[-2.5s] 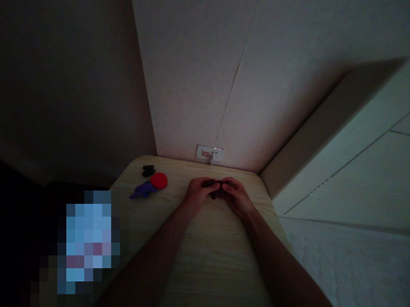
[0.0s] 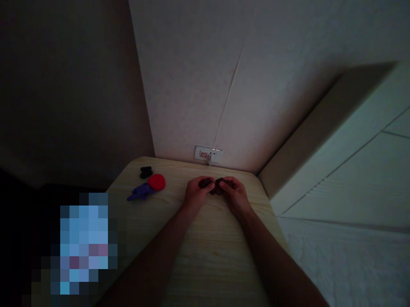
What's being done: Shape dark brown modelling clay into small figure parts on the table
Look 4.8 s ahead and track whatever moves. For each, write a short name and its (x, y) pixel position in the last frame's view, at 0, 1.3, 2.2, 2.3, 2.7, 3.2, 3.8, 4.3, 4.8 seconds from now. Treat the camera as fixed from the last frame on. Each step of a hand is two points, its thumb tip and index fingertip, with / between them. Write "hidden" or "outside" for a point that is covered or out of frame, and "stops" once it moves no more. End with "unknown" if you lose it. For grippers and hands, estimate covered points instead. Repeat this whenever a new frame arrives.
left hand: (217, 184)/(214, 180) (221, 191)/(210, 184) (216, 187)/(206, 181) (215, 186)/(206, 181) (216, 184)/(205, 180) (221, 188)/(213, 181) (218, 185)/(212, 182) (213, 176)/(214, 173) (219, 186)/(216, 171)
right hand: (220, 183)/(223, 180) (221, 183)/(225, 182) (226, 178)/(223, 180) (226, 178)/(224, 179) (228, 177)/(226, 178) (225, 179)/(227, 178) (214, 186)/(217, 172) (215, 192)/(212, 175) (214, 185)/(211, 178)

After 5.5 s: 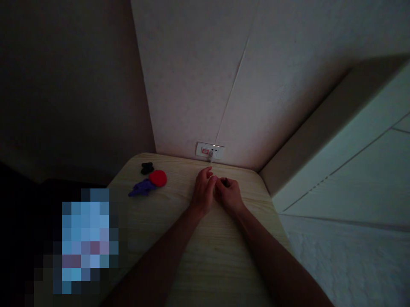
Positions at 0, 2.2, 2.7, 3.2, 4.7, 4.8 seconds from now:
dark brown clay lump: (224, 183) (231, 192) (216, 180) (209, 182) (224, 183) (224, 184)
left hand: (213, 176)/(211, 169) (230, 198)/(229, 193) (221, 178)/(219, 174) (220, 176)/(218, 178) (218, 173)/(229, 182) (225, 182)/(229, 183)

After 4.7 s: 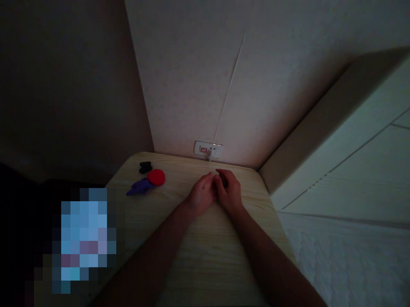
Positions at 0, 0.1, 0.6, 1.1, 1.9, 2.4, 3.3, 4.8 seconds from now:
dark brown clay lump: (222, 182) (222, 183) (217, 182) (211, 183) (214, 182) (215, 186) (215, 183) (211, 179)
left hand: (215, 172)/(226, 180) (223, 180)/(227, 181) (219, 180)/(220, 179) (210, 172)/(211, 175) (223, 185)/(218, 178) (216, 180)/(217, 177) (214, 174)/(214, 173) (219, 182)/(212, 174)
right hand: (217, 176)/(214, 171) (225, 173)/(218, 171) (217, 183)/(215, 174) (207, 193)/(210, 174) (218, 179)/(217, 179) (221, 177)/(217, 183) (223, 174)/(220, 179) (219, 179)/(219, 176)

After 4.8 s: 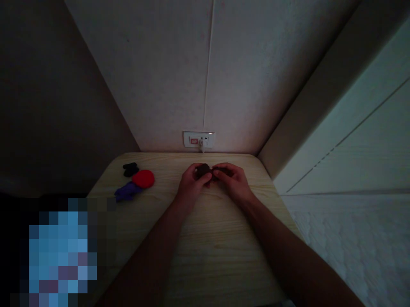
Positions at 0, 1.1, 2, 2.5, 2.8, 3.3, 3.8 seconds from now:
dark brown clay lump: (204, 172) (196, 172) (193, 171) (198, 180) stops
left hand: (213, 174)/(205, 167) (206, 169)/(195, 167) (199, 175)/(196, 166) (213, 181)/(209, 169) (171, 162)/(176, 161) (182, 99)/(214, 98) (214, 85)/(248, 64)
right hand: (213, 171)/(213, 168) (212, 170)/(215, 167) (219, 171)/(220, 163) (224, 163)/(224, 162) (223, 163)/(222, 169) (198, 133)/(178, 113) (237, 98)/(212, 52)

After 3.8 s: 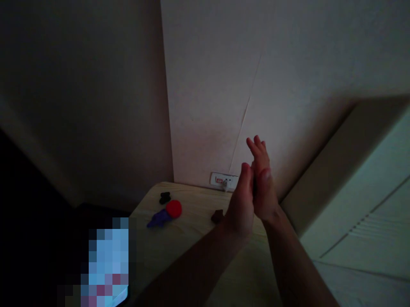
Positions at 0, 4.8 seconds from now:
left hand: (250, 161)/(271, 148) (272, 175)/(280, 185)
right hand: (264, 171)/(248, 141) (278, 199)/(260, 147)

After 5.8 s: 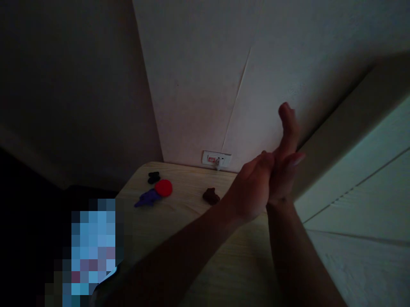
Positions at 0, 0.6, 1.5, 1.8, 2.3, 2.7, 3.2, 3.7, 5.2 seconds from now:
small dark brown clay piece: (245, 156) (255, 157) (257, 149) (253, 144) (251, 145) (248, 145) (246, 149) (252, 139) (249, 136)
right hand: (292, 163)/(281, 110) (313, 130)/(283, 120) (246, 156)/(249, 136) (251, 151)/(251, 137) (243, 155)/(247, 134) (244, 152)/(246, 136) (247, 153)/(247, 141) (253, 144)/(252, 127) (254, 139)/(253, 131)

